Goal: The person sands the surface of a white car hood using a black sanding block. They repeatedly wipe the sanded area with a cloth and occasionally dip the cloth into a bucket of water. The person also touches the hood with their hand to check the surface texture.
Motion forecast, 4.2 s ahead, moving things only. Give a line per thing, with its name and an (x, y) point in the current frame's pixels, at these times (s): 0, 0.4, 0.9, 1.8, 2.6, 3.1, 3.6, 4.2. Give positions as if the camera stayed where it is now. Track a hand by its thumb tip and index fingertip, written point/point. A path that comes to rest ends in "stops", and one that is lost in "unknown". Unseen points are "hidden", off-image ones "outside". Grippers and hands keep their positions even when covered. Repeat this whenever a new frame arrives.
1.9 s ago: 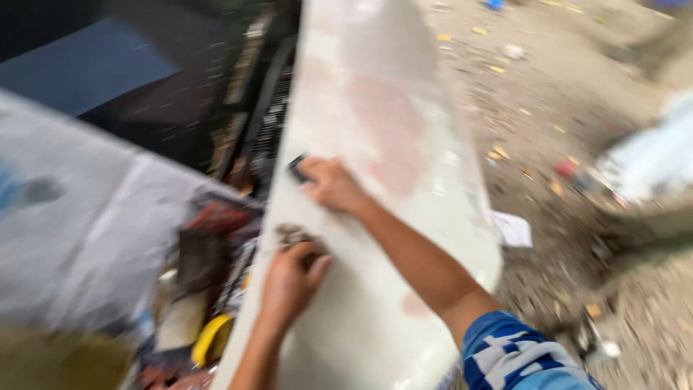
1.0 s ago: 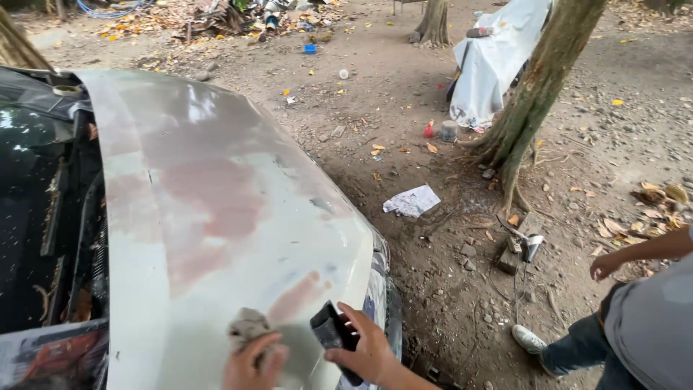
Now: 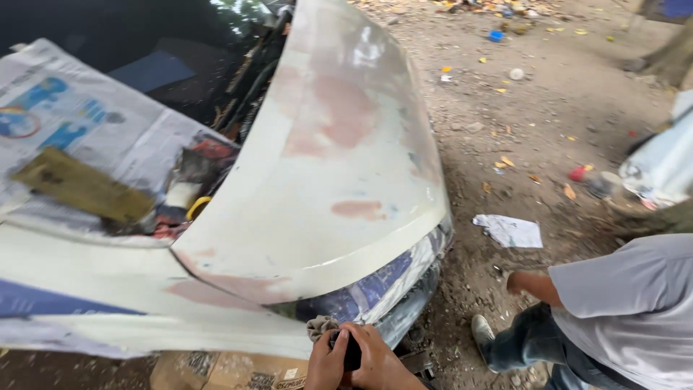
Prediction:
black sanding block: (346, 349) (326, 361) (334, 332) (331, 341) (324, 363) outside outside outside
beige cloth: (321, 327) (292, 345) (295, 323) (305, 339) (297, 353) outside outside outside
left hand: (345, 331)/(344, 331) (305, 331)/(322, 335) (310, 322)/(322, 318) (326, 333)/(332, 328) (340, 370)/(333, 356) outside outside outside
right hand: (340, 373)/(343, 329) (314, 389)/(315, 348) (327, 350)/(342, 311) (344, 367)/(346, 339) (344, 389)/(341, 359) (335, 389)/outside outside outside

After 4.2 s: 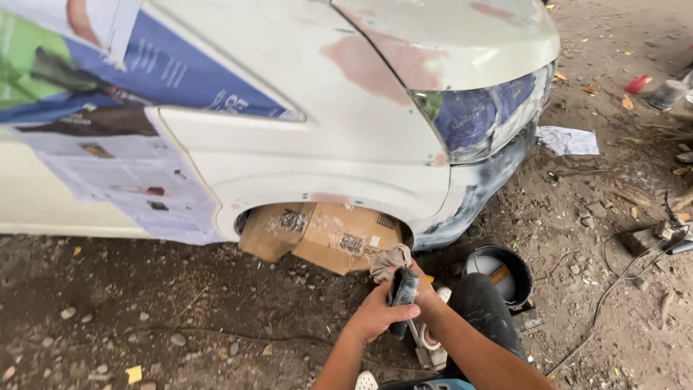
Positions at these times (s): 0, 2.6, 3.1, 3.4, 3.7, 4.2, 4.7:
black sanding block: (403, 297) outside outside outside outside (313, 4) (306, 16)
beige cloth: (389, 263) outside (510, 57) (551, 139) (499, 57) (521, 38) (489, 51)
left hand: (414, 309)/(414, 290) outside outside outside outside outside/(298, 2) (314, 2)/(290, 11)
right hand: (390, 271)/(390, 256) outside (503, 63)/(505, 64) (554, 123)/(550, 132) (498, 71)/(503, 59) (527, 48)/(521, 49) (501, 67)/(492, 64)

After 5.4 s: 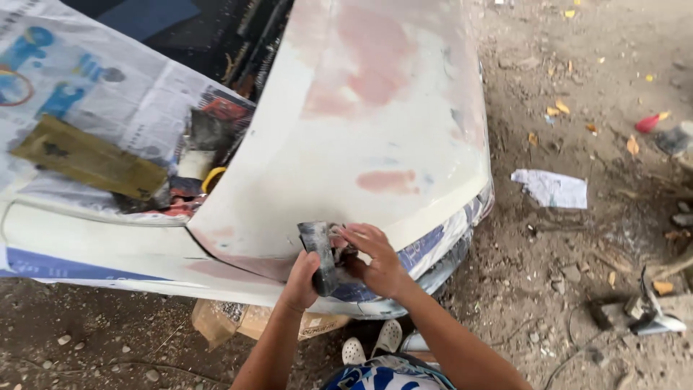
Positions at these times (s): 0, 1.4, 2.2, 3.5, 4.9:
black sanding block: (318, 257) (317, 234) (347, 202) (365, 179) (361, 203)
beige cloth: (340, 243) (273, 238) (149, 222) (139, 212) (156, 223)
left hand: (314, 256)/(335, 240) (303, 280)/(289, 244) (167, 226)/(156, 216) (165, 218)/(154, 211) (164, 228)/(161, 219)
right hand: (351, 261)/(347, 225) (304, 259)/(319, 218) (333, 213)/(355, 186) (352, 191)/(370, 172) (346, 212)/(370, 189)

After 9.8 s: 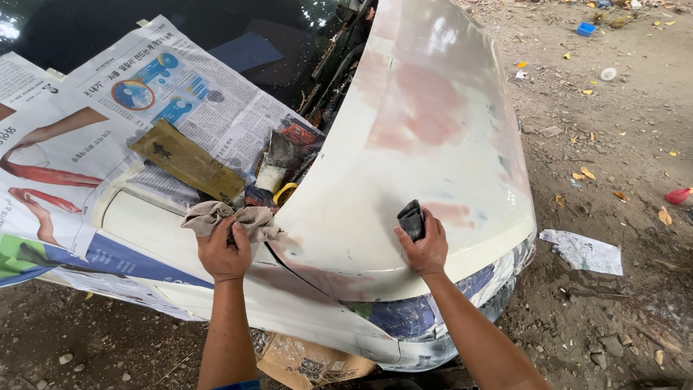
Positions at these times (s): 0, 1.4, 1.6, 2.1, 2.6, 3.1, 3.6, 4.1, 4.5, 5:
black sanding block: (412, 220) (423, 216) (455, 214) (485, 201) (490, 204) (495, 197) (494, 199) (488, 194) stops
beige cloth: (231, 220) (334, 209) (401, 215) (430, 205) stops
left hand: (236, 225)/(232, 217) (345, 217)/(324, 186) (412, 223)/(397, 192) (356, 205)/(336, 171) (383, 134)/(365, 109) (374, 175)/(358, 143) (351, 218)/(338, 179) (375, 150)/(359, 124) (381, 155)/(363, 128) (345, 222)/(333, 181)
right hand: (397, 229)/(419, 208) (409, 223)/(433, 204) (439, 217)/(465, 208) (470, 203)/(496, 196) (474, 206)/(502, 199) (477, 199)/(506, 195) (475, 200)/(505, 195) (469, 197)/(498, 190) (472, 197)/(499, 191) (468, 198)/(495, 195)

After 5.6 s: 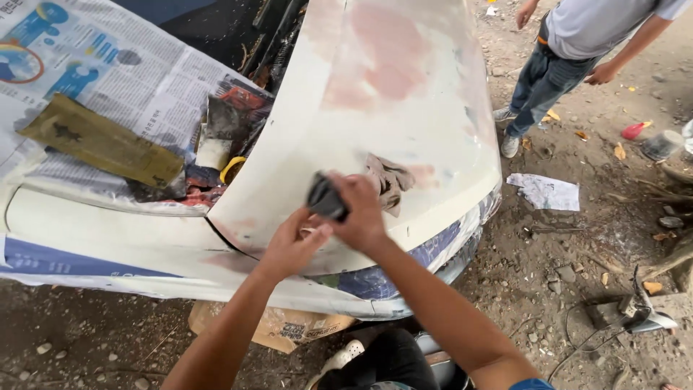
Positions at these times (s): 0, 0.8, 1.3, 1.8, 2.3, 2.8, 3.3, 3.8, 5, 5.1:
black sanding block: (327, 198) (166, 217) (174, 224) (170, 215) (167, 224) (168, 225) (169, 224) (162, 223) (168, 225) (167, 227)
beige cloth: (390, 182) (390, 182) (390, 182) (390, 182) (390, 182) (390, 182) (390, 182) (378, 197) (379, 183) (379, 183)
left hand: (322, 227)/(317, 211) (157, 211)/(153, 202) (167, 219)/(167, 223) (168, 210)/(166, 216) (163, 217)/(159, 222) (162, 217)/(159, 223) (165, 217)/(162, 222) (158, 218)/(154, 220) (163, 219)/(160, 223) (162, 221)/(160, 223)
right hand: (322, 216)/(337, 171) (232, 201)/(255, 164) (274, 92)/(299, 70) (244, 158)/(273, 123) (216, 230)/(211, 210) (289, 194)/(276, 148) (381, 95)/(388, 43) (312, 239)/(306, 196) (232, 304)/(183, 261) (250, 256)/(218, 217)

